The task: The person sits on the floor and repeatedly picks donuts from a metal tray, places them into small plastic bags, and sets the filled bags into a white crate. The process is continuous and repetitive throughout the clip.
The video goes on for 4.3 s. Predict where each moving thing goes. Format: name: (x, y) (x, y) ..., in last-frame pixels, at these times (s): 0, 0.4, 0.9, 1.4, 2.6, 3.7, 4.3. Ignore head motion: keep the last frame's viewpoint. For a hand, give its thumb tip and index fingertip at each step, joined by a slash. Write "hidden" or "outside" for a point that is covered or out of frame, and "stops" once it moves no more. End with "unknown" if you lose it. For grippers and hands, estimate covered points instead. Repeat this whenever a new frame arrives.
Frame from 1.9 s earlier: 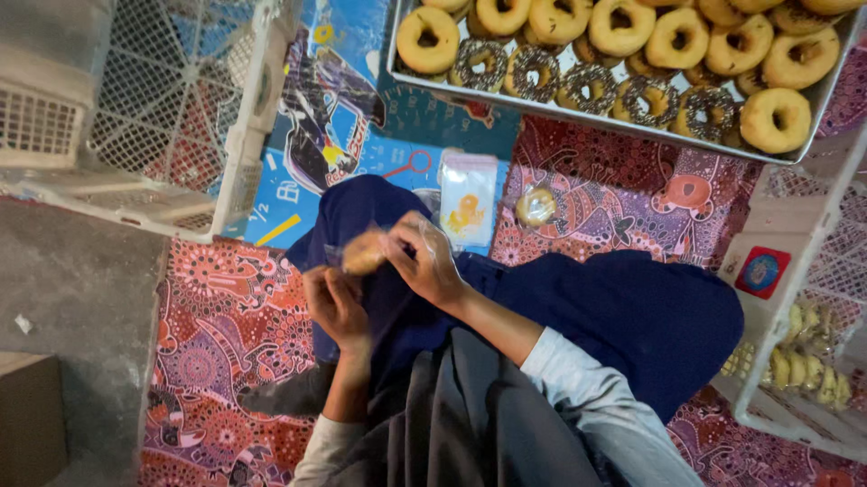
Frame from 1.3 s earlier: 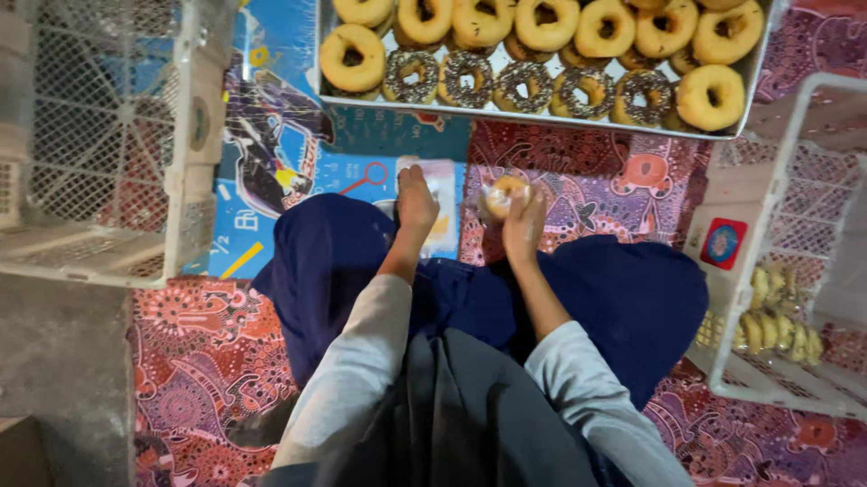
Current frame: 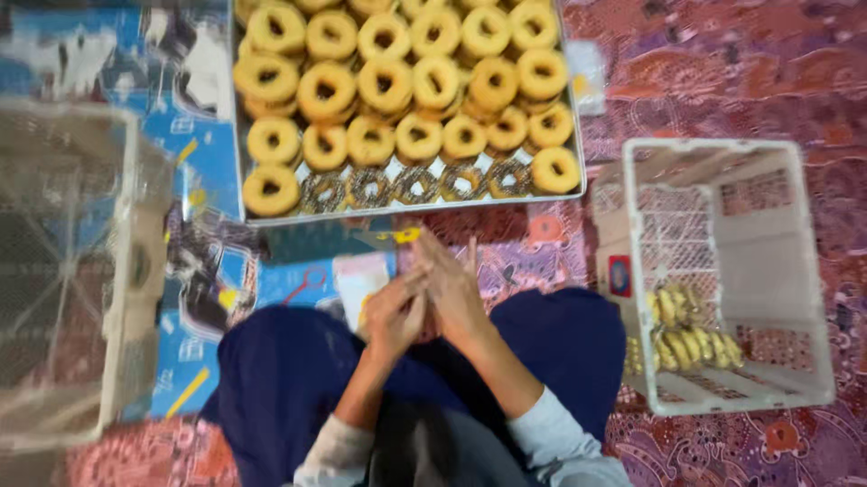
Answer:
chocolate sprinkle donut: (555, 170) (555, 170) (545, 197) (426, 268) (301, 389) (334, 385) (348, 349)
clear bag with yellow logo: (406, 241) (392, 244) (387, 228) (381, 239) (301, 364) (329, 374) (347, 349)
left hand: (421, 279)/(413, 274) (380, 233)/(379, 234) (358, 223)/(376, 221) (347, 224)/(355, 218) (273, 370)/(283, 356) (292, 376)/(305, 368) (329, 367)/(329, 371)
right hand: (417, 281)/(416, 241) (530, 193)/(538, 185) (561, 199)/(558, 181) (417, 288)/(435, 251) (289, 383)/(288, 376) (340, 350)/(323, 353) (373, 350)/(373, 352)

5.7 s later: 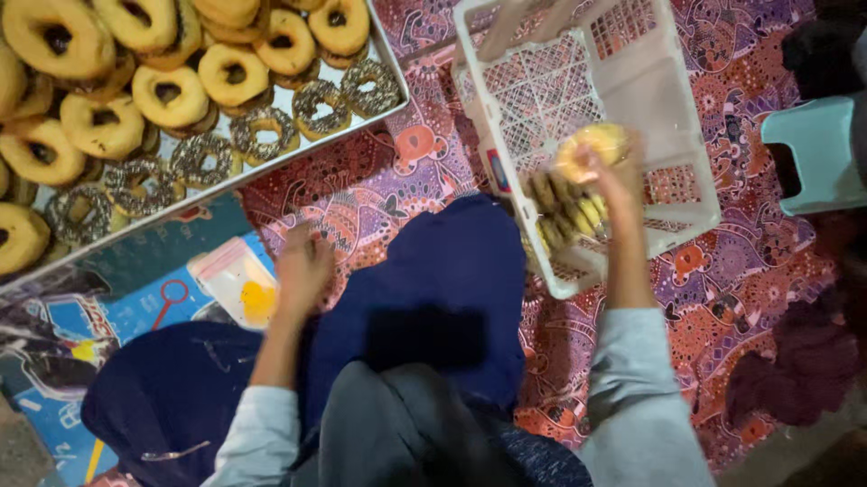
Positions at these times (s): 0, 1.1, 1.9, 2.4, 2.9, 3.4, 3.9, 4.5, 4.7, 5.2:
chocolate sprinkle donut: (16, 237) (16, 237) (16, 237) outside (39, 329) (84, 415) (133, 407) (178, 399) (180, 422) (183, 447)
clear bag with yellow logo: hidden (178, 308) outside outside outside (27, 454) (87, 431) (139, 411) (136, 438) (143, 450)
left hand: (322, 246)/(311, 230) (179, 320)/(143, 303) outside outside outside (59, 453)/(47, 453) (93, 456)/(97, 440) outside (69, 472)/(101, 440) (90, 461)/(122, 453)
right hand: (583, 149)/(616, 128) (186, 288)/(178, 277) outside outside (19, 388)/outside (100, 414)/(75, 404) outside (172, 426)/(150, 405) (155, 412)/(142, 409) (130, 379)/(139, 388)

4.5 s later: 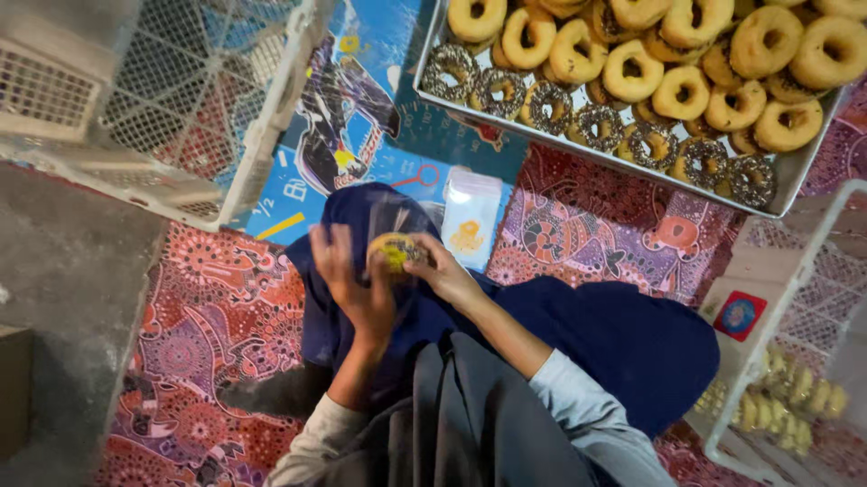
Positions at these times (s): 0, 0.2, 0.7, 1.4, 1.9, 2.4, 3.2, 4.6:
chocolate sprinkle donut: (394, 254) (393, 273) (391, 292) (392, 291) (389, 299) (397, 290) (385, 260) hidden
clear bag with yellow logo: (396, 243) (392, 262) (403, 276) (397, 276) (399, 285) (403, 281) (386, 259) hidden
left hand: (373, 261)/(361, 245) (355, 247)/(379, 243) (375, 252)/(386, 265) (366, 245)/(375, 253) (384, 254)/(386, 262) (388, 255)/(388, 261) (358, 269)/(356, 277) (522, 199)/(525, 183)
right hand: (406, 273)/(401, 246) (412, 256)/(397, 244) (440, 223)/(430, 233) (423, 276)/(420, 268) (459, 224)/(454, 224) (488, 221)/(481, 223) (416, 268)/(418, 276) (527, 216)/(538, 187)

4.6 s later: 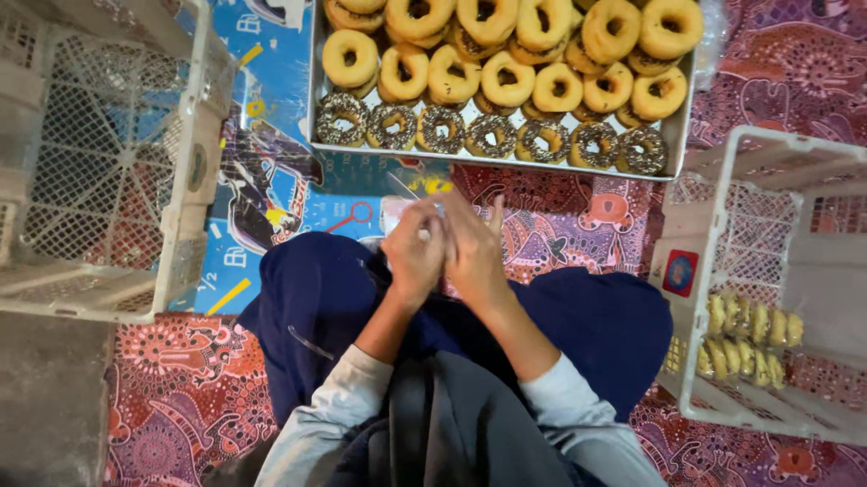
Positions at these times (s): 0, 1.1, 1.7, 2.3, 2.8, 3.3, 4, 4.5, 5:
chocolate sprinkle donut: (611, 27) (502, 183) (437, 182) (325, 346) (343, 339) (355, 333) (342, 314) (421, 294) (474, 243)
clear bag with yellow logo: (427, 188) (399, 122) (425, 156) (330, 322) (352, 324) (356, 319) (346, 313) (423, 294) (476, 242)
left hand: (436, 214)/(431, 199) (359, 113)/(394, 97) (464, 264)/(403, 194) (300, 316)/(313, 312) (322, 330)/(328, 321) (294, 324)/(321, 307) (312, 329)/(319, 331) (403, 306)/(398, 307) (404, 242)/(407, 237)
right hand: (440, 230)/(442, 201) (495, 206)/(530, 140) (441, 217)/(460, 159) (334, 336)/(335, 332) (350, 284)/(332, 264) (355, 321)/(341, 296) (374, 298)/(370, 298) (436, 267)/(434, 261) (520, 246)/(542, 217)

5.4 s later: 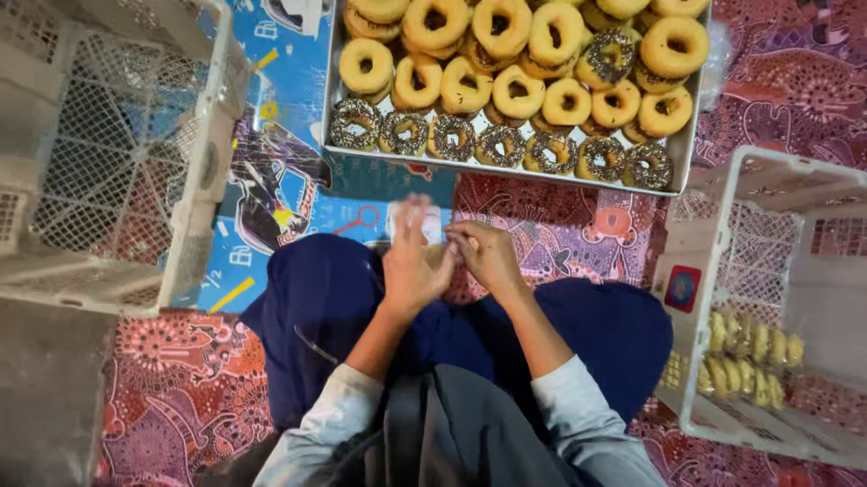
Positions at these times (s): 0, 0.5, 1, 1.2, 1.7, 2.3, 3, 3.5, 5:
chocolate sprinkle donut: (607, 58) (607, 58) (607, 58) (607, 46) (471, 190) (438, 194) (431, 223) (446, 193) (330, 292)
clear bag with yellow logo: (433, 233) (498, 187) (457, 145) (443, 145) (426, 147) (418, 139) (390, 168) (431, 168) (338, 277)
left hand: (441, 238)/(431, 200) (494, 240)/(494, 234) (426, 128)/(429, 127) (410, 128)/(423, 127) (391, 137)/(406, 125) (382, 182)/(428, 158) (369, 180)/(387, 129) (446, 221)/(424, 180) (317, 314)/(309, 298)
right hand: (454, 225)/(452, 212) (488, 233)/(495, 201) (569, 86)/(633, 69) (566, 66)/(636, 52) (469, 226)/(487, 181) (438, 220)/(459, 176) (436, 253)/(454, 209) (438, 222)/(457, 179) (352, 318)/(347, 287)

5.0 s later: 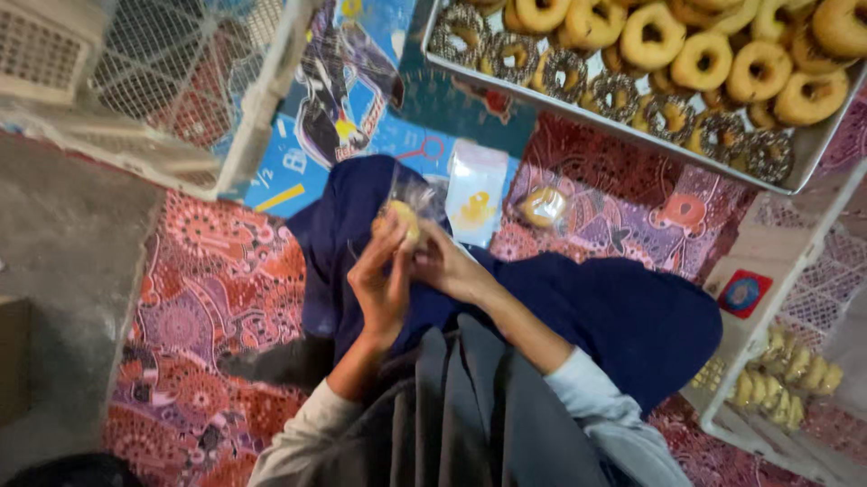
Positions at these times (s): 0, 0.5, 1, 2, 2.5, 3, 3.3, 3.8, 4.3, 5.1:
chocolate sprinkle donut: hidden hidden hidden (601, 222) (827, 316) hidden hidden hidden hidden hidden
chocolate sprinkle donut: (542, 207) (542, 207) (542, 207) (602, 218) (828, 312) hidden hidden hidden hidden hidden
chocolate sprinkle donut: (402, 226) (389, 256) (455, 232) (614, 212) (832, 308) hidden hidden hidden hidden hidden
chocolate sprinkle donut: (702, 62) (702, 62) (702, 62) (702, 62) (702, 62) (702, 62) (702, 62) (702, 62) (711, 72) (592, 110)
clear bag with yellow logo: (410, 212) (388, 248) (452, 232) (608, 213) (829, 308) hidden hidden hidden hidden hidden
clear bag with yellow logo: hidden hidden hidden hidden hidden (543, 202) (557, 156) (599, 118) (548, 99) (607, 55)
left hand: (390, 246)/(384, 227) (358, 235)/(364, 231) (436, 245)/(434, 251) (594, 219)/(595, 209) (471, 181)/(476, 160) (537, 204)/(554, 196) (537, 158)/(546, 113) (597, 129)/(578, 90) (512, 58)/(545, 69) (602, 155)/(569, 108)
right hand: (411, 257)/(411, 225) (403, 227)/(400, 224) (469, 241)/(466, 235) (609, 224)/(623, 208) (812, 302)/(842, 302) (577, 214)/(596, 185) (574, 192)/(584, 167) (594, 187)/(595, 154) (685, 86)/(760, 44) (590, 156)/(640, 115)

